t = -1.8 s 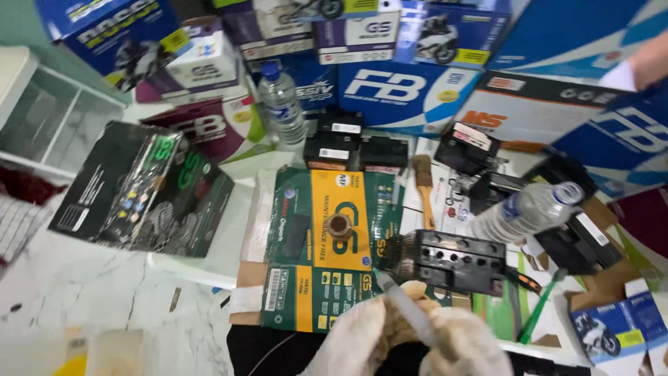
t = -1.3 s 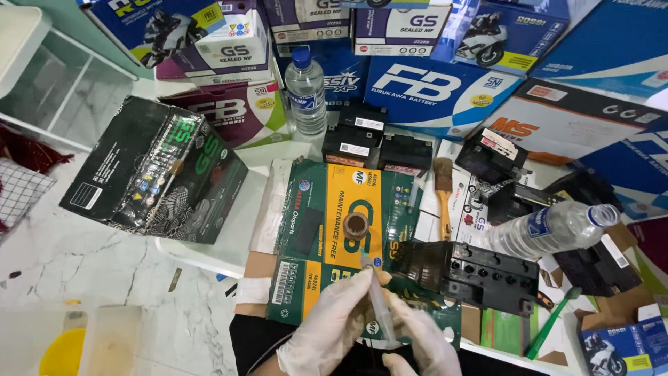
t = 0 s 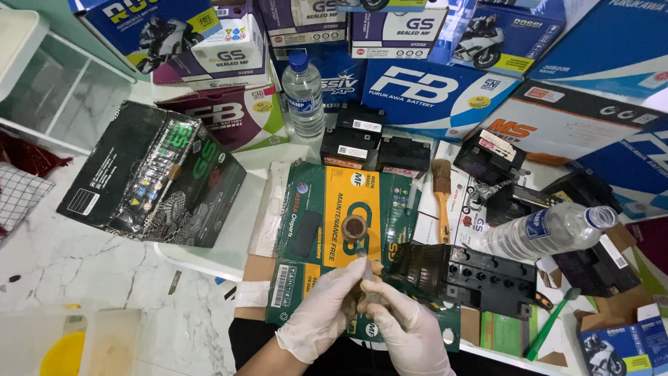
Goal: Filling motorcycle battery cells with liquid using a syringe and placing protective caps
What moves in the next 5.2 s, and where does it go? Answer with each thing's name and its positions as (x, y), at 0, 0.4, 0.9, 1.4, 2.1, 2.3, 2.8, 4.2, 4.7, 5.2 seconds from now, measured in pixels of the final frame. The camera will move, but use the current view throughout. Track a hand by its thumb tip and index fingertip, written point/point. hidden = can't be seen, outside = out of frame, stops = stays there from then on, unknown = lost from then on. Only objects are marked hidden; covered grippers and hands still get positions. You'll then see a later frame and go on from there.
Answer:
clear plastic syringe: (367, 284) (371, 289) (447, 321) (591, 281) (537, 249) (538, 248) (532, 249) (532, 248) (534, 248) (540, 250)
left hand: (357, 259)/(379, 269) (359, 263)/(380, 273) (401, 345)/(429, 353) (413, 315)/(437, 303) (517, 284)/(524, 250) (517, 281)/(518, 254) (516, 276)/(525, 258) (514, 277)/(520, 257) stops
right hand: (372, 314)/(366, 288) (372, 329)/(379, 280) (469, 360)/(442, 342) (586, 277)/(646, 242) (517, 262)/(537, 225) (547, 260)/(543, 225) (545, 254)/(534, 227) (548, 253)/(543, 217) (552, 250)/(553, 217) (568, 247)/(567, 220)

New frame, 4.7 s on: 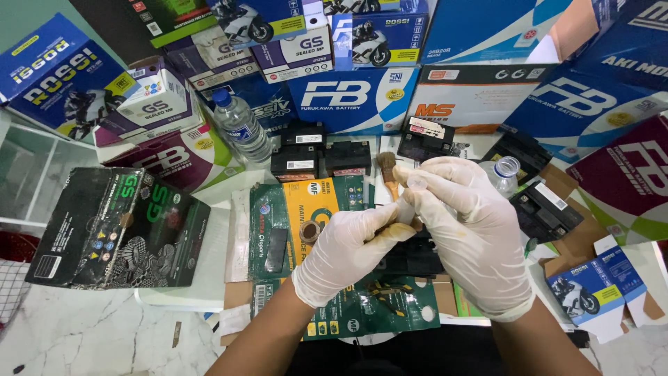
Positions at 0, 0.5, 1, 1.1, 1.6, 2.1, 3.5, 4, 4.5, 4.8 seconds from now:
clear plastic syringe: (408, 206) (411, 206) (411, 207) (411, 208) (457, 238) (366, 301) (317, 283) (320, 286) (353, 303) (487, 253)
left hand: (407, 235)/(409, 215) (407, 237)/(408, 216) (405, 240)/(410, 218) (406, 242)/(414, 214) (336, 285)/(346, 254) (326, 289)/(355, 279) (300, 264)/(313, 270) (300, 268)/(316, 272) (343, 317)/(358, 317) (359, 323)/(382, 313)
right hand: (414, 203)/(408, 176) (418, 197)/(412, 175) (417, 201)/(414, 180) (416, 200)/(412, 180) (496, 239)/(504, 212) (416, 320)/(401, 304) (330, 318)/(319, 285) (332, 317)/(324, 284) (380, 324)/(367, 329) (494, 267)/(535, 235)

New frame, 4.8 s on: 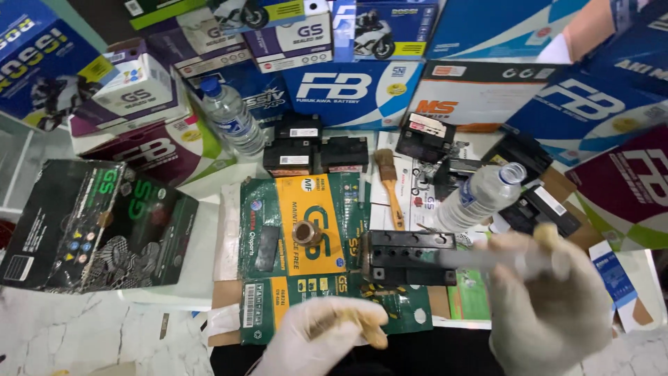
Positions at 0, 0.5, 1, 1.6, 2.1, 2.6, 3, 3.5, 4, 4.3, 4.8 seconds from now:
clear plastic syringe: (491, 260) (480, 236) (441, 224) (430, 215) (425, 218) (425, 214) (428, 212) (431, 210) (434, 210) (434, 210) (438, 216)
left hand: (353, 330)/(377, 319) (359, 270)/(372, 254) (414, 255)/(425, 214) (419, 250)/(429, 225) (417, 251)/(422, 226) (418, 250)/(427, 233) (419, 249)/(430, 236) (421, 249)/(431, 237) (421, 249)/(433, 236) (422, 249)/(433, 234) (420, 244)/(438, 227)
right hand: (496, 275)/(543, 244) (481, 252)/(519, 211) (443, 241)/(448, 197) (439, 217)/(425, 200) (435, 217)/(428, 190) (434, 214)/(432, 187) (435, 209)/(436, 181) (443, 205)/(439, 183) (444, 200)/(440, 180) (446, 199)/(442, 177) (448, 207)/(444, 190)

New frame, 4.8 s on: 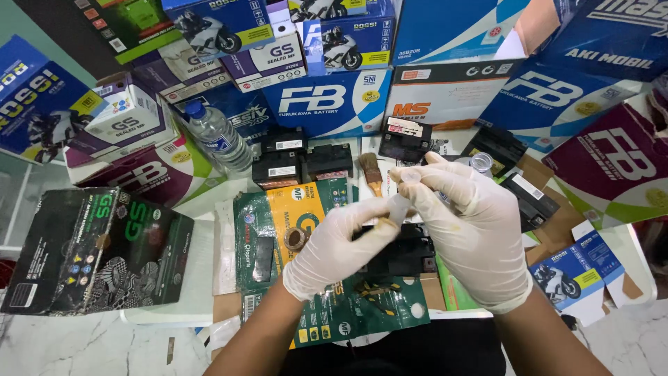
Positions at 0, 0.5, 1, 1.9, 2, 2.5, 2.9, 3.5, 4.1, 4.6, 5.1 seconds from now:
clear plastic syringe: (402, 203) (397, 209) (399, 209) (401, 199) (402, 200) (443, 230) (362, 276) (294, 315) (288, 301) (284, 294) (284, 288)
left hand: (391, 231)/(406, 214) (387, 207)/(401, 186) (394, 217)/(403, 192) (400, 226)/(408, 206) (400, 225)/(406, 206) (370, 258)/(369, 256) (357, 349)/(364, 333) (285, 348)/(269, 298) (292, 341)/(279, 288) (290, 328)/(280, 284) (294, 322)/(285, 285)
right hand: (406, 192)/(401, 177) (403, 201)/(399, 178) (401, 206)/(398, 182) (404, 198)/(405, 169) (405, 199)/(405, 169) (423, 292)/(439, 210) unknown

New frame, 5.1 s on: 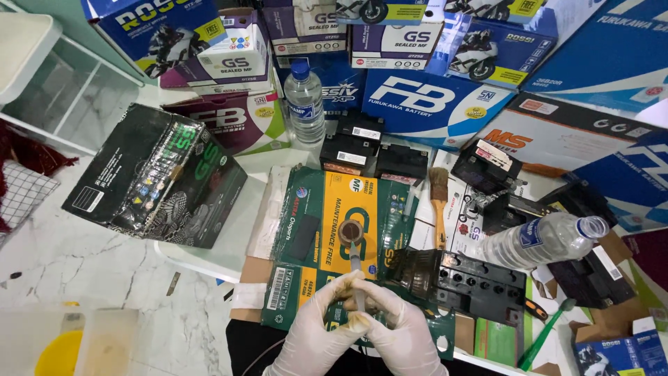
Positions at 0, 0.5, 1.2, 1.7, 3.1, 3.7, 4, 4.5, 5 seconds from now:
clear plastic syringe: (357, 280) (357, 273) (407, 303) (604, 351) (591, 344) (597, 339) (599, 334) (470, 304) (407, 282)
left hand: (369, 321)/(359, 277) (368, 313)/(362, 280) (352, 328)/(361, 284) (475, 330)/(450, 248) (476, 307)/(465, 244) (477, 309)/(464, 245) (477, 313)/(455, 242) (367, 312)/(355, 269) (338, 286)/(318, 251)
right hand: (356, 323)/(352, 284) (358, 313)/(356, 285) (420, 342)/(424, 316) outside outside/(642, 342) outside/(650, 335) outside/(650, 328) (526, 330)/(513, 296) (417, 304)/(423, 273)

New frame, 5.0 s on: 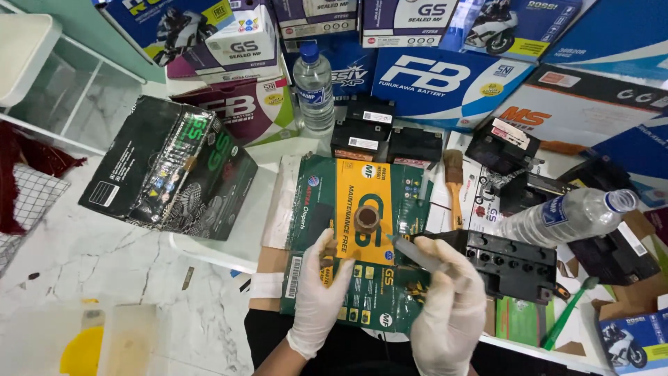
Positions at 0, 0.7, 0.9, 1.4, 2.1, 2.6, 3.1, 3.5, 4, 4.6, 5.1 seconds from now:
clear plastic syringe: (423, 258) (398, 247) (399, 250) (402, 261) (401, 260) (403, 253) (622, 280) (632, 265) (629, 265) (580, 246) (568, 245)
left hand: (351, 267)/(329, 234) (373, 241)/(355, 200) (368, 238)/(361, 198) (367, 234)/(358, 197) (366, 235)/(357, 197) (368, 234)/(356, 196) (389, 248)/(378, 202) (457, 263)/(462, 204) (517, 255)/(536, 209) (544, 276)/(559, 254) (550, 279)/(560, 258)
right hand: (433, 280)/(440, 248) (405, 259)/(401, 234) (405, 264)/(402, 238) (402, 277)/(404, 248) (402, 275)/(403, 247) (405, 273)/(410, 241) outside outside outside/(648, 194) (585, 259)/(572, 224) (577, 256)/(558, 223)

